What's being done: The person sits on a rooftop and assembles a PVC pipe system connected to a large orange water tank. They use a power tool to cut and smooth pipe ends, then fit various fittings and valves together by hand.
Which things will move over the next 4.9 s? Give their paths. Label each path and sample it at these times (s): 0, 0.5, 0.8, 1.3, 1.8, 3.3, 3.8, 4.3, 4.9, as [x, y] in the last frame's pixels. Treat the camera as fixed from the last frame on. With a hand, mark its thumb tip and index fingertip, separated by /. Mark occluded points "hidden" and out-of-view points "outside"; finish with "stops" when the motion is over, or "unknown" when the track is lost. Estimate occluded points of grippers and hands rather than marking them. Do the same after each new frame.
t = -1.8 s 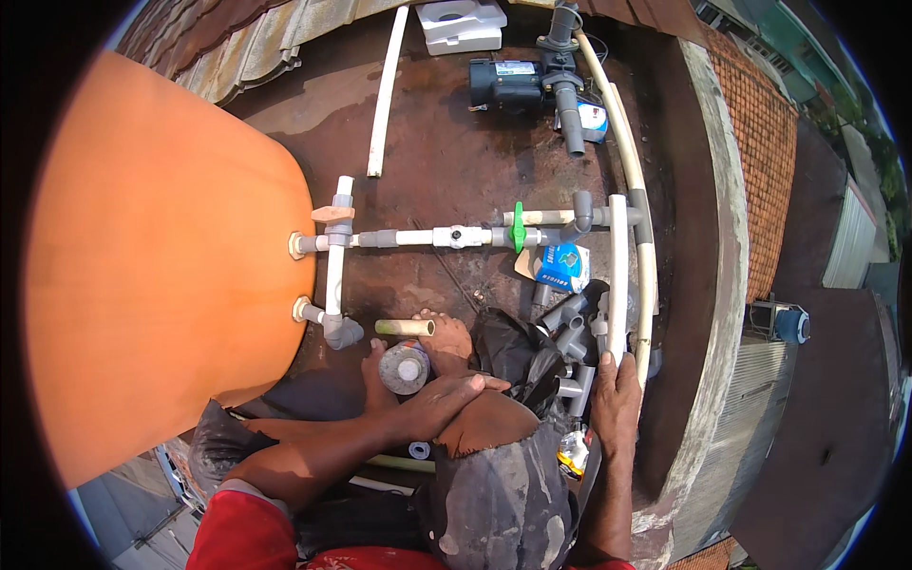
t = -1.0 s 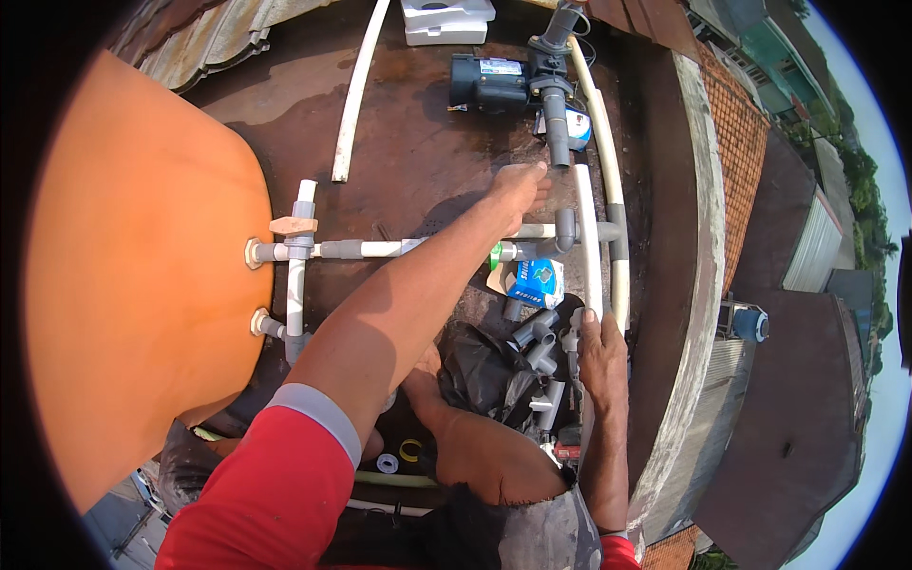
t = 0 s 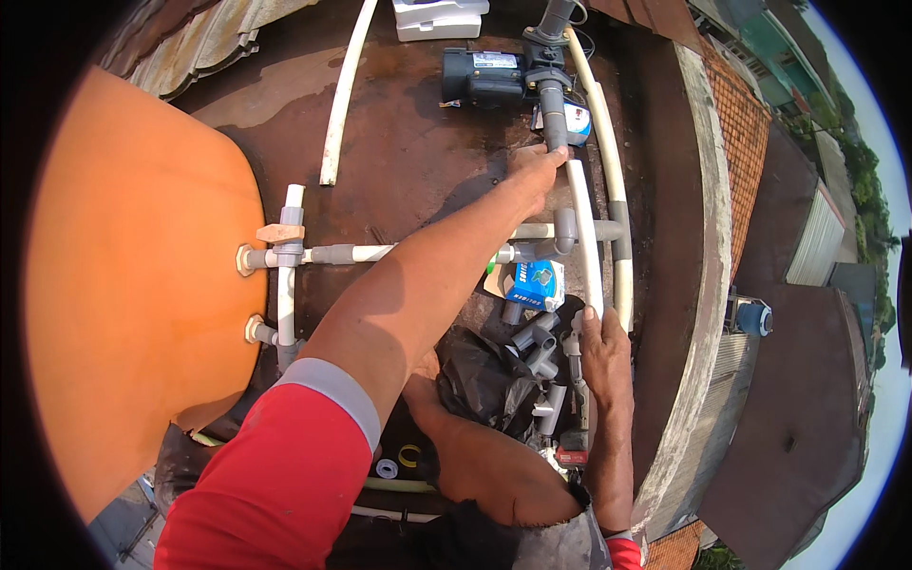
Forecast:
long white PVC pipe: [591, 274] [587, 258] [596, 262] [579, 259] [589, 258] [585, 257] [587, 260] [671, 347] [287, 256]
left hand: [563, 146]/[552, 145] [564, 140]/[561, 149] [566, 142]/[561, 151] [554, 143]/[557, 151] [566, 163]/[573, 166] [569, 222]/[588, 212] [569, 231]/[590, 218] [464, 326]/[468, 293] [200, 409]/[213, 407]
right hand: [588, 307]/[585, 328] [589, 299]/[593, 321] [592, 299]/[594, 322] [582, 297]/[586, 319] [586, 291]/[585, 315] [580, 279]/[582, 304] [584, 287]/[587, 314] [581, 340]/[609, 322] [489, 554]/[510, 531]

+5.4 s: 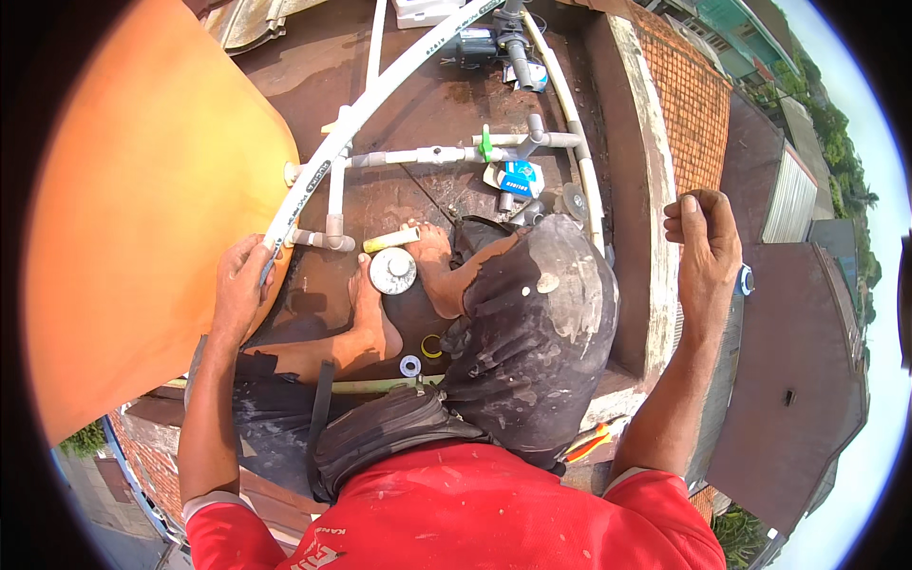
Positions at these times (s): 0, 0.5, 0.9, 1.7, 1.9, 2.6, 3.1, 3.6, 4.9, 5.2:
long white PVC pipe: [370, 100] [516, 118] [513, 176] [499, 190] [501, 190] [502, 189] [506, 186] [506, 185] [550, 197] [550, 197]
cordless angle grinder: [574, 211] [580, 260] [597, 263] [504, 270] [496, 274] [482, 264] [477, 261] [467, 260] [442, 263] [452, 246]
left hand: [271, 238]/[279, 255] [371, 231]/[374, 252] [386, 262]/[392, 277] [423, 247]/[418, 259] [424, 247]/[415, 267] [419, 257]/[408, 271] [415, 261]/[405, 269] [418, 260]/[407, 267] [410, 252]/[404, 240] [403, 251]/[405, 228]
right hand: [669, 211]/[663, 212] [565, 279]/[581, 270] [581, 295]/[587, 288] [498, 321]/[518, 292] [495, 320]/[520, 294] [491, 312]/[517, 280] [494, 309]/[519, 278] [494, 307]/[518, 273] [491, 311]/[523, 281] [507, 316]/[518, 293]

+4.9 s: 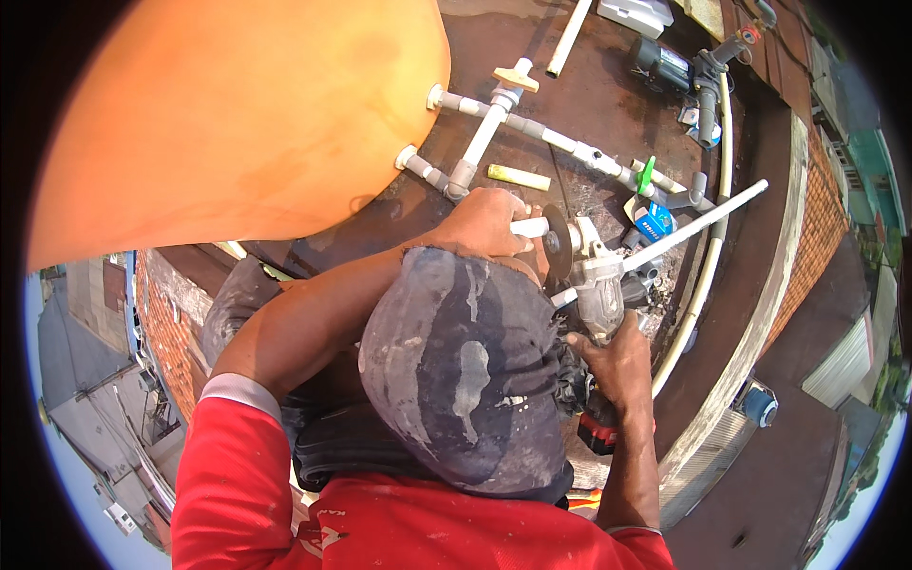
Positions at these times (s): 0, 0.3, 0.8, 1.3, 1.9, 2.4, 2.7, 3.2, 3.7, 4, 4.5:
short white PVC pipe piece: [522, 228] [511, 225] [523, 191] [445, 173] [417, 196] [446, 199] [462, 210] [434, 257] [431, 269] [453, 241] [453, 235]
cordless angle grinder: [598, 304] [642, 317] [699, 420] [693, 364] [641, 358] [628, 340] [626, 328] [649, 285] stops
left hand: [527, 241]/[523, 224] [521, 237]/[531, 214] [545, 184]/[538, 199] [501, 147]/[488, 163] [442, 133]/[434, 175] [469, 131]/[478, 140] [489, 166]/[488, 176] [470, 222]/[464, 220] [448, 249]/[447, 236] [478, 207]/[476, 215] [467, 212]/[470, 222]
right hand: [573, 339]/[615, 325] [589, 356]/[607, 335] [631, 428]/[633, 412] [627, 356]/[627, 345] [586, 334]/[584, 337] [573, 334]/[573, 349] [575, 327]/[565, 348] [581, 342]/[580, 353] [496, 278]/[484, 215] [492, 269]/[488, 215] [496, 253]/[504, 231]

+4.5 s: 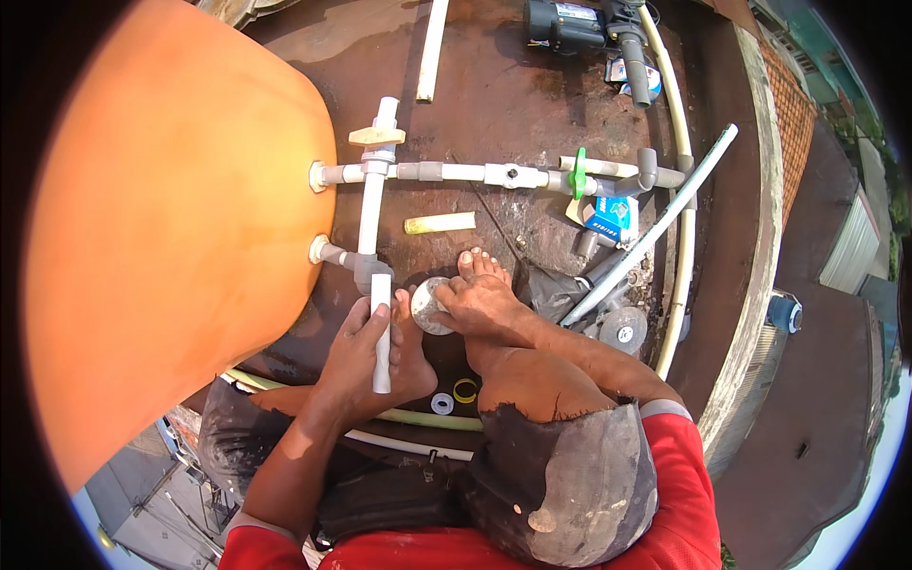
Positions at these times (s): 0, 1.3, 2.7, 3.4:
short white PVC pipe piece: [380, 333] [413, 310] [409, 266] [402, 257]
white glue cap with applicator: hidden [487, 267] [479, 223] [480, 207]
left hand: [385, 306]/[395, 309] [411, 320]/[412, 302] [406, 286]/[394, 265] [402, 273]/[394, 256]
right hand: [443, 313]/[444, 287] [499, 274]/[499, 253] [489, 231]/[494, 200] [490, 203]/[487, 188]

